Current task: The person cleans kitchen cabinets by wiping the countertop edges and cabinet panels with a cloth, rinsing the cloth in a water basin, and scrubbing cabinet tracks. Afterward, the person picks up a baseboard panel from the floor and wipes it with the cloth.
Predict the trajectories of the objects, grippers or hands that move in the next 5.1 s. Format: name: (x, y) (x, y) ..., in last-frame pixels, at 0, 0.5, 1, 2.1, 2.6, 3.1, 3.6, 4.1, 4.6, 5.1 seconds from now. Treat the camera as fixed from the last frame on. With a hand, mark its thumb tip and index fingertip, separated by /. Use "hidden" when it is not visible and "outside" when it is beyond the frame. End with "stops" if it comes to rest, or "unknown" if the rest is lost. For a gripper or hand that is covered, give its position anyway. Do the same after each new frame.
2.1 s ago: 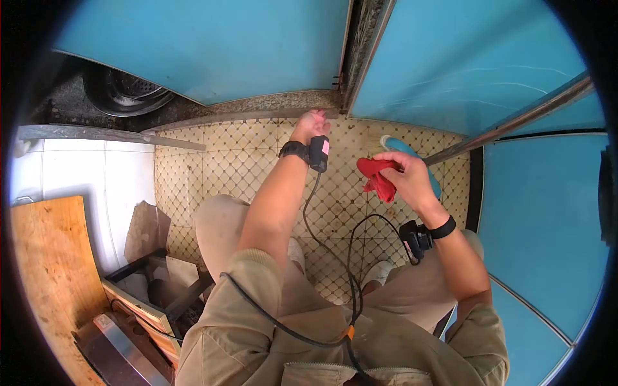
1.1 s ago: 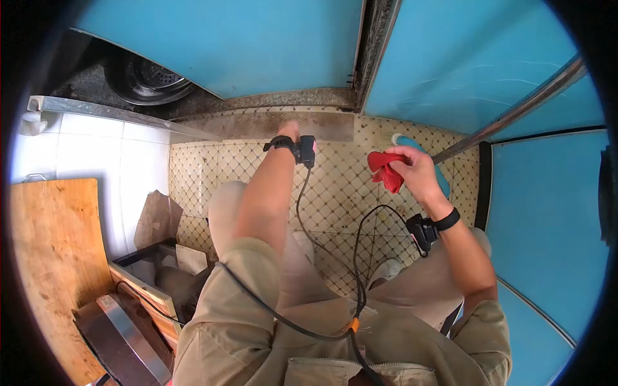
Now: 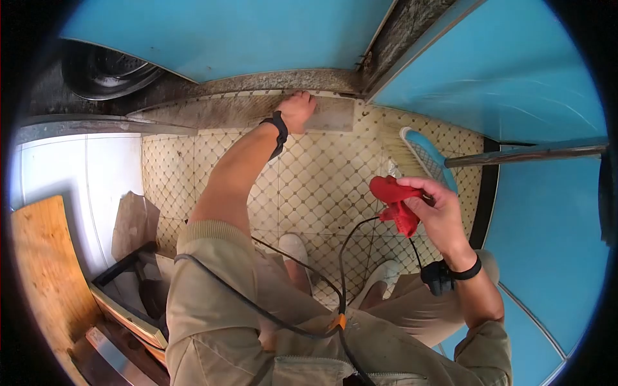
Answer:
red cloth: (397, 204) (403, 206) (411, 206) (408, 207) (421, 213) (431, 230) (445, 232) (448, 234) hidden hidden
long gray baseboard panel: (246, 112) (245, 126) (250, 131) (251, 148) (276, 160) (303, 168) (334, 173) (337, 173) (342, 175) (341, 181)
left hand: (302, 127)/(311, 98) (295, 150)/(309, 119) (294, 154)/(312, 124) (311, 174)/(326, 151) (329, 193)/(349, 167) (367, 207)/(390, 177) (327, 170)/(331, 143) (332, 147)/(315, 144) (365, 156)/(344, 154) (356, 160)/(331, 160)
right hand: (408, 198)/(401, 180) (415, 202)/(409, 184) (423, 203)/(418, 185) (424, 204)/(418, 186) (430, 197)/(427, 186) (424, 203)/(422, 203) (435, 206)/(432, 203) (439, 206)/(436, 203) (498, 205)/(493, 188) (489, 204)/(482, 184)

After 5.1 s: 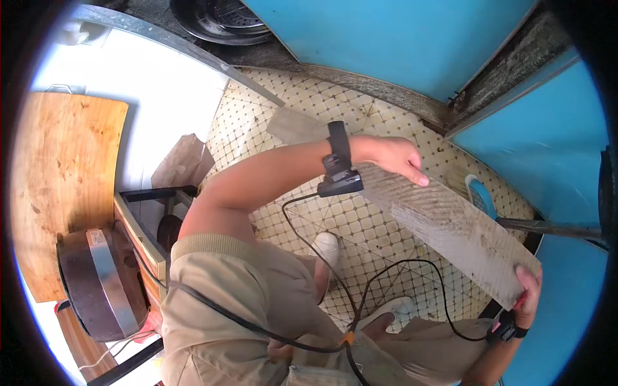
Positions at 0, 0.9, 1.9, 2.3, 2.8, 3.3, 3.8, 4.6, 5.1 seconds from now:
red cloth: hidden (494, 282) (437, 273) (436, 274) (441, 274) (441, 275) (446, 265) (454, 281) (452, 276)
long gray baseboard panel: (406, 198) (374, 181) (364, 187) (366, 189) (371, 193) (372, 193) (379, 185) (373, 196) (365, 191)
left hand: (426, 183)/(403, 176) (359, 179)/(381, 154) (357, 187)/(363, 186) (358, 190)/(367, 189) (363, 192)/(370, 186) (365, 191)/(369, 187) (377, 186)/(378, 174) (372, 197)/(371, 181) (368, 198)/(366, 187)
right hand: (523, 268)/(522, 249) (497, 250)/(494, 238) (452, 246)/(438, 252) (449, 252)/(435, 258) (458, 253)/(444, 258) (455, 255)/(442, 259) (460, 246)/(455, 249) (458, 264)/(457, 269) (456, 264)/(456, 265)

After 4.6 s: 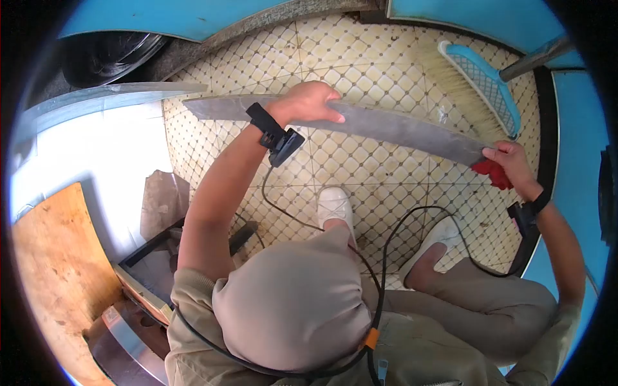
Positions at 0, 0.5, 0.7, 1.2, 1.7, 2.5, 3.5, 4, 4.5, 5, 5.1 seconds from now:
red cloth: (492, 173) (486, 168) (482, 167) (473, 158) (478, 146) (479, 145) (493, 176) (503, 177) (532, 153) (539, 127) (540, 117)
long gray baseboard panel: (343, 118) (333, 119) (330, 118) (337, 123) (352, 132) (352, 133) (351, 132) (350, 131) (357, 112) (368, 94) (368, 83)
left hand: (341, 119)/(332, 104) (340, 124)/(332, 113) (339, 125)/(330, 117) (337, 128)/(332, 121) (338, 135)/(345, 125) (335, 137)/(349, 123) (337, 125)/(319, 115) (335, 122)/(321, 117) (318, 103)/(298, 104) (317, 72)/(308, 76) (320, 62)/(312, 67)
right hand: (486, 149)/(488, 156) (483, 152)/(484, 153) (481, 152)/(480, 150) (479, 153)/(481, 145) (478, 163)/(485, 158) (478, 164)/(482, 158) (478, 153)/(478, 156) (483, 151)/(481, 152) (505, 121)/(486, 106) (510, 92)/(488, 78) (511, 76)/(490, 69)

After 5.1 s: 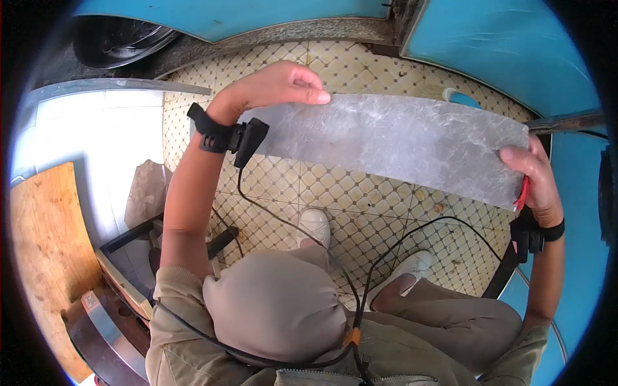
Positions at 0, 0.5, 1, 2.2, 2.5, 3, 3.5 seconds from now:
red cloth: (522, 193) (559, 211) hidden hidden hidden hidden hidden
long gray baseboard panel: (367, 133) (338, 127) (167, 174) hidden hidden hidden hidden
black cooker power cord: (163, 326) (163, 326) (163, 326) (162, 313) (158, 324) (119, 364) outside
left hand: (325, 100)/(317, 101) (296, 98)/(290, 93) (168, 149)/(163, 119) (173, 322)/(187, 317) (172, 335)/(180, 333) outside outside
right hand: (505, 152)/(487, 137) (545, 152)/(537, 124) unknown

